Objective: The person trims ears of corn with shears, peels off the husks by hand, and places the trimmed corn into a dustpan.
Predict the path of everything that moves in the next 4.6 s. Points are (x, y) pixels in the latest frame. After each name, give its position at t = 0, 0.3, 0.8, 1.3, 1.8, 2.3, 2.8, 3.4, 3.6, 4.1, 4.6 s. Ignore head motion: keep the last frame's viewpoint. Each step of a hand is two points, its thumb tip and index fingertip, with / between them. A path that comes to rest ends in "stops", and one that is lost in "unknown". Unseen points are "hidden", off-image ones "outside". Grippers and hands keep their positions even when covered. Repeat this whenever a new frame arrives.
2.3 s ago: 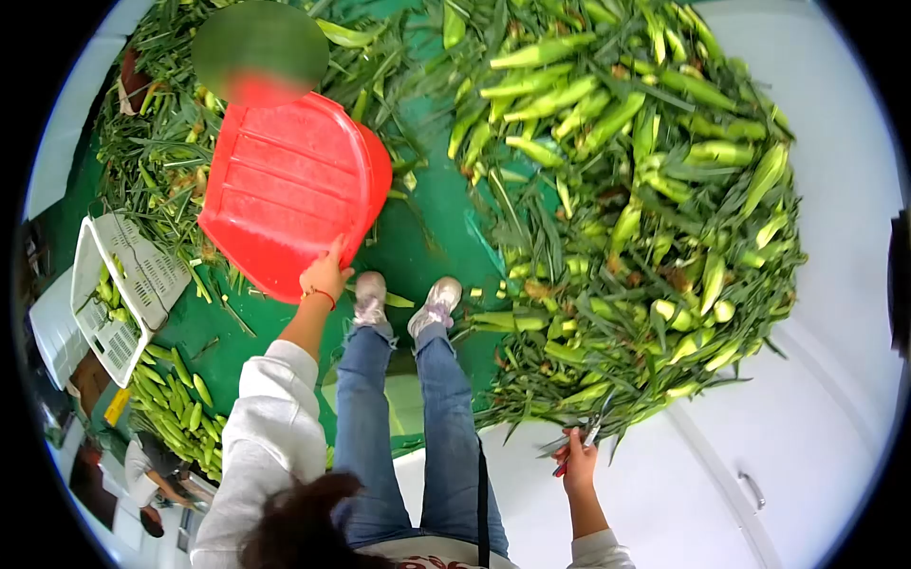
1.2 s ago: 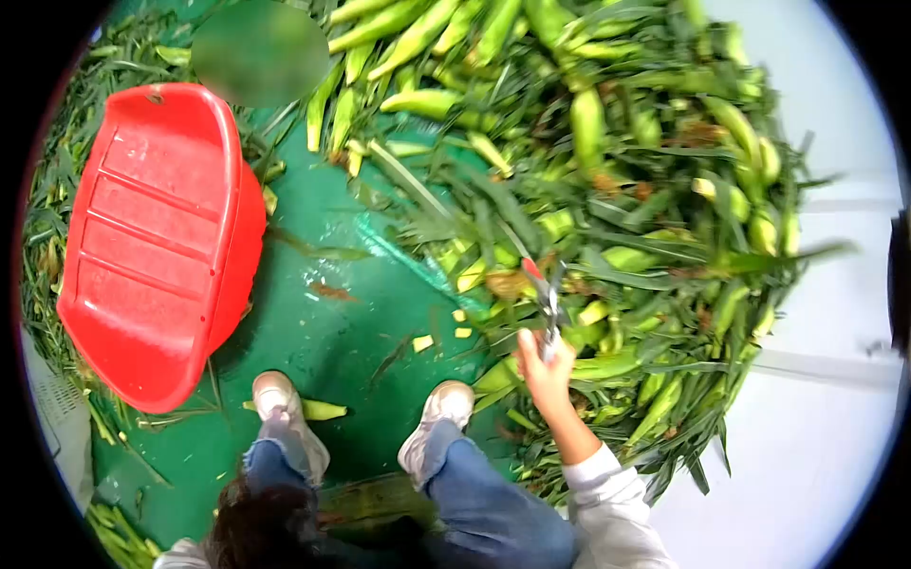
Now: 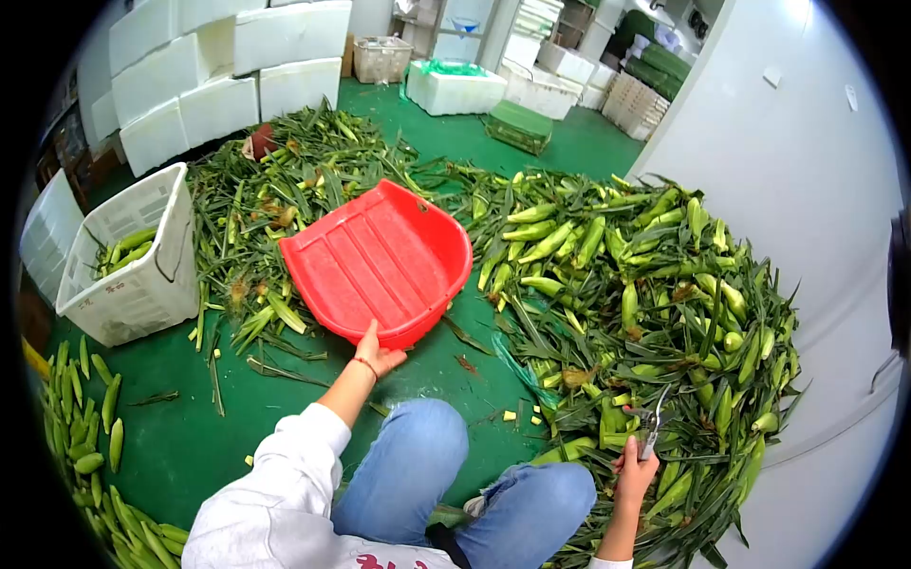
red-handled pruning shears: (651, 431) (660, 463) (643, 450) (631, 425) (560, 352) (548, 356) (555, 358) (554, 366) (554, 363) (551, 361) (545, 359)
left hand: (371, 317)/(385, 327) (318, 303)/(327, 305) (316, 325)/(321, 327) (397, 361)/(401, 355) (566, 368)/(562, 347) (545, 364)/(555, 359) (551, 373)/(561, 368) (545, 353)/(554, 365) (533, 347)/(552, 368) (552, 372)/(554, 369) (551, 368)/(549, 362)
right hand: (632, 436)/(625, 449) (645, 467)/(641, 477) (630, 458)/(628, 469) (609, 434)/(606, 444) (578, 362)/(564, 354) (596, 413)/(594, 410) (557, 375)/(562, 360) (556, 387)/(555, 379) (559, 380)/(558, 376) (565, 376)/(555, 375) (563, 373)/(554, 370)

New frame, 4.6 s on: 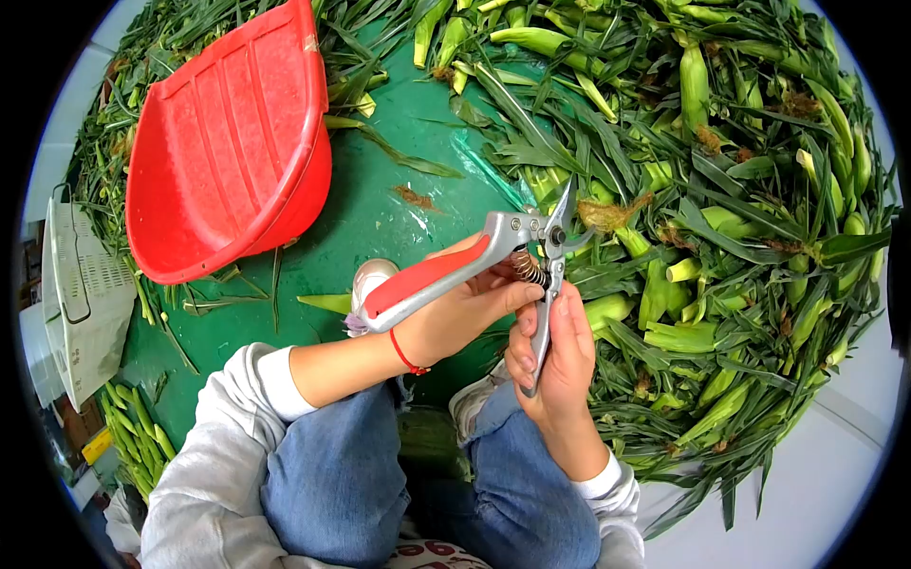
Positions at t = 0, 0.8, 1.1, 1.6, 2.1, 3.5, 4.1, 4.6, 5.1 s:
red-handled pruning shears: (520, 256) (517, 260) (529, 266) (446, 210) (461, 256) (444, 260) (385, 248) (429, 253) (398, 215)
green ear of corn: hidden hidden hidden hidden (630, 272) (617, 238) (580, 241) (538, 252) (560, 280)
left hand: (533, 290)/(530, 266) (508, 291)/(519, 270) (452, 288)/(517, 261) (474, 269)/(488, 218) (491, 297)/(485, 254) (461, 279)/(467, 242) (397, 258)/(396, 231) (446, 264)/(458, 229) (405, 243)/(409, 214)
right hand: (565, 299)/(544, 282) (560, 305)/(543, 300) (557, 310)/(545, 299) (615, 290)/(624, 272) (589, 295)/(558, 306) (593, 231)/(614, 213) (593, 224)/(578, 209) (531, 277)/(559, 233) (571, 256)/(542, 246)

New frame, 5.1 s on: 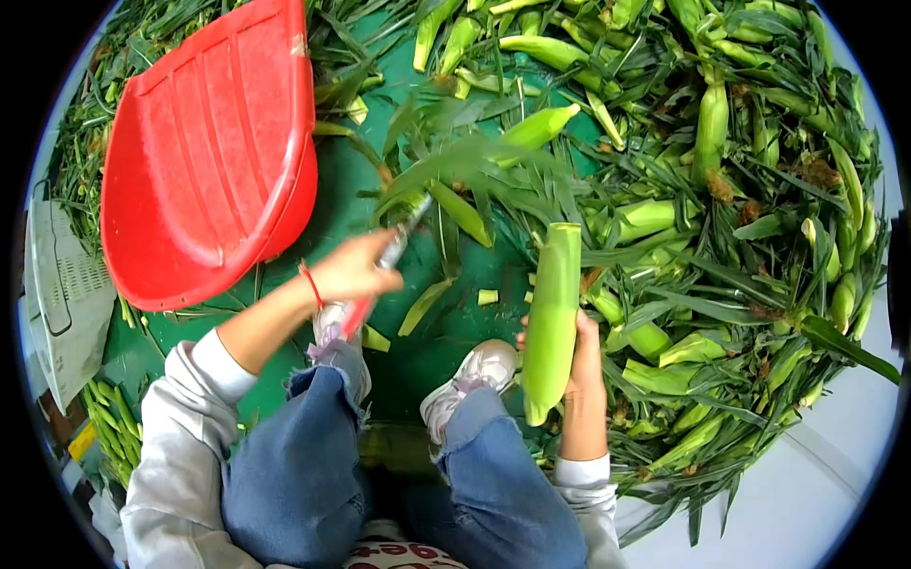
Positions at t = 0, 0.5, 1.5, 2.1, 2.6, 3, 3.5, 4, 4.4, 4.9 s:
red-handled pruning shears: (390, 253) (411, 248) (184, 140) (431, 329) (413, 330) (440, 301) (370, 247) (472, 223) (453, 222) (417, 238)
green ear of corn: (552, 321) (526, 310) (218, 175) (237, 247) stops
green ear of corn: hidden hidden (612, 189) (586, 283) (597, 274) (518, 288) (567, 310) (530, 300) (497, 284) (508, 283)
left hand: (397, 287)/(401, 250) (450, 252)/(441, 228) (204, 186)/(203, 130) (447, 355)/(464, 305) (428, 362)/(448, 313) (426, 329)/(444, 278) (385, 280)/(392, 241) (481, 255)/(493, 200) (460, 252)/(476, 209) (444, 261)/(464, 205)
right hand: (570, 313)/(541, 298) (565, 286)/(496, 294) (663, 164)/(637, 149) (599, 304)/(618, 270) (572, 294)/(613, 264) (526, 340)/(547, 287) (595, 311)/(552, 275) (544, 311)/(526, 287) (468, 343)/(514, 284) (431, 350)/(447, 284)

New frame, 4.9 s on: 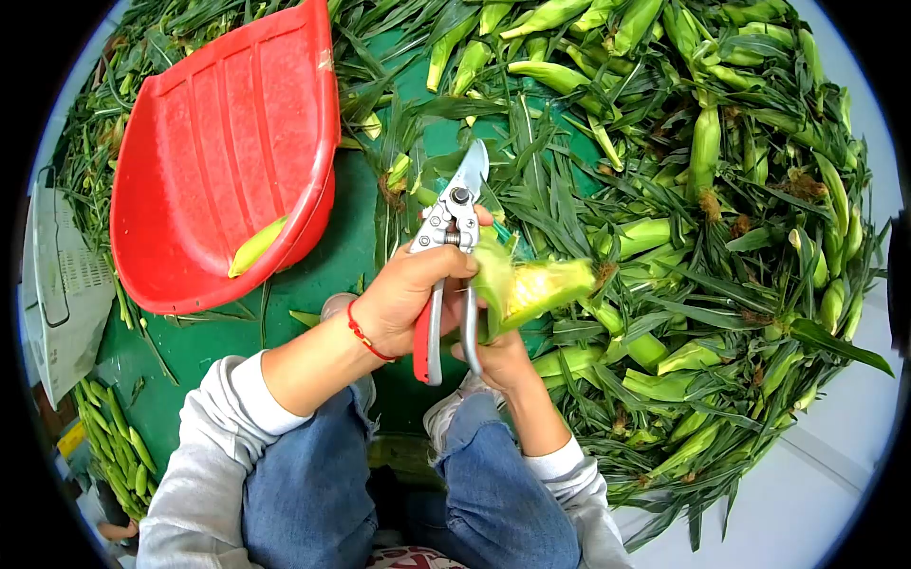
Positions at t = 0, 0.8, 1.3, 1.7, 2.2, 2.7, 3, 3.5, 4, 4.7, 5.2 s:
red-handled pruning shears: (451, 242) (280, 207) (205, 148) (450, 254) (412, 267) (497, 322) (469, 316) (446, 256) (464, 329) (434, 305) (479, 330)
green ear of corn: (520, 292) (337, 209) (226, 195) (251, 221) stops
green ear of corn: (643, 235) (643, 235) (605, 162) (562, 209) (597, 293) (619, 299) (602, 298) (576, 286) (598, 300) (610, 295) (587, 311)
left hand: (477, 263)/(492, 214) (314, 266)/(314, 183) (206, 178)/(192, 151) (470, 311)/(452, 245) (435, 283)/(442, 247) (508, 349)/(521, 311) (497, 285)/(496, 292) (469, 282)/(461, 237) (478, 351)/(496, 305) (447, 346)/(448, 291) (483, 367)/(497, 320)
right hand: (449, 353)/(464, 291) (620, 255)/(617, 224) (665, 188)/(655, 145) (639, 274)/(650, 233) (643, 288)/(619, 259) (656, 307)/(646, 276) (627, 309)/(617, 271) (579, 287)/(582, 265) (613, 306)/(614, 273) (669, 308)/(645, 273) (641, 313)/(599, 270)

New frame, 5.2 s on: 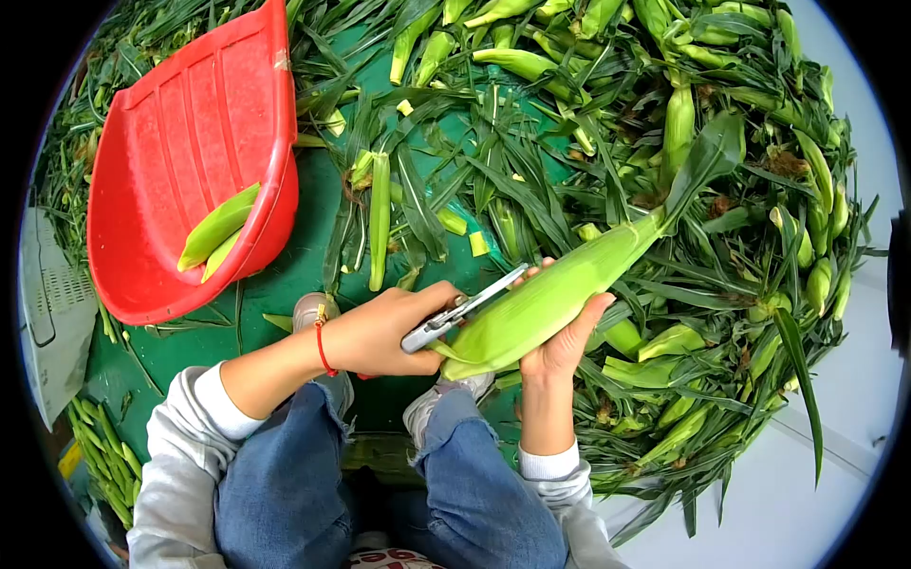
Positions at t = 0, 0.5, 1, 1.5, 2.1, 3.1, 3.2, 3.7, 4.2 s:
red-handled pruning shears: (438, 324) (386, 276) (417, 302) (392, 260) (408, 247) (406, 242) (393, 243) (411, 281) (369, 261)
green ear of corn: (552, 299) (575, 286) (484, 298) (466, 300) (467, 271) (446, 297) (452, 292) (483, 335) (451, 269)
left hand: (445, 362)/(457, 312) (381, 314)/(395, 252) (406, 319)/(430, 271) (424, 283)/(428, 244) (430, 264)/(437, 228) (420, 276)/(429, 230) (413, 272)/(430, 228) (405, 337)/(446, 281) (407, 315)/(387, 239)
right hand: (612, 298)/(565, 256) (596, 279)/(567, 260) (483, 329)/(499, 303) (445, 331)/(483, 283) (452, 271)/(461, 241) (460, 273)/(458, 264) (516, 256)/(496, 254) (578, 265)/(548, 249) (437, 273)/(443, 240)

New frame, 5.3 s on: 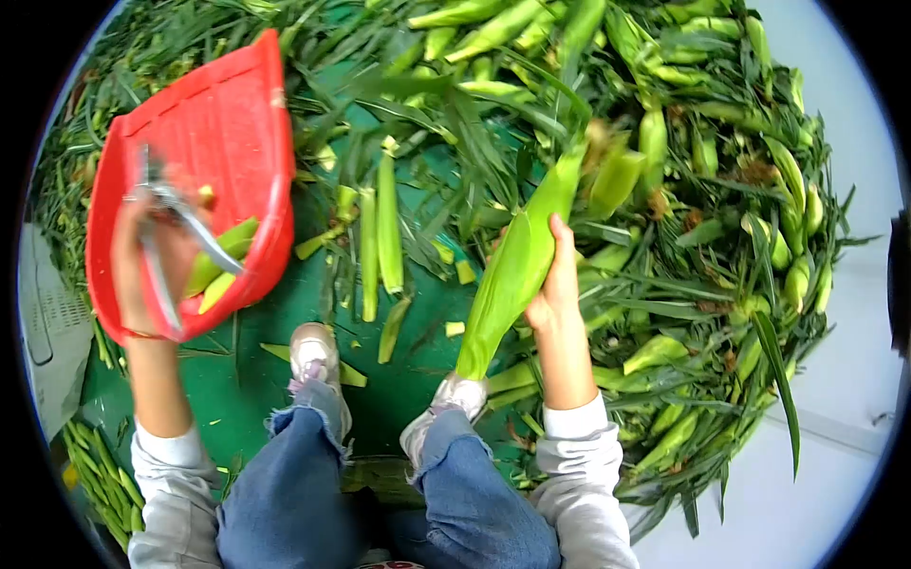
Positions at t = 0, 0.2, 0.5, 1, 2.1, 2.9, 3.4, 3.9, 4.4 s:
red-handled pruning shears: (165, 216) (338, 315) (390, 378) (384, 299) (375, 371) (348, 280) (416, 300) (397, 311) (388, 286)
green ear of corn: (217, 253) (188, 247) stops
green ear of corn: (520, 263) (487, 283) (555, 290) (536, 306) (544, 301) (544, 308) (474, 282) (465, 299) (462, 325)
left hand: (154, 200)/(179, 176) (349, 316)/(361, 284) (406, 392)/(417, 354) (403, 318)/(400, 279) (380, 401)/(388, 351) (357, 311)/(358, 262) (416, 328)/(423, 258) (398, 336)/(405, 302) (413, 309)/(409, 271)
right hand: (554, 223)/(521, 227) (534, 249)/(503, 246) (583, 285)/(595, 274) (591, 290)/(553, 255) (600, 297)/(587, 269) (580, 290)/(543, 271) (471, 316)/(494, 283) (473, 338)/(496, 291) (453, 361)/(475, 311)

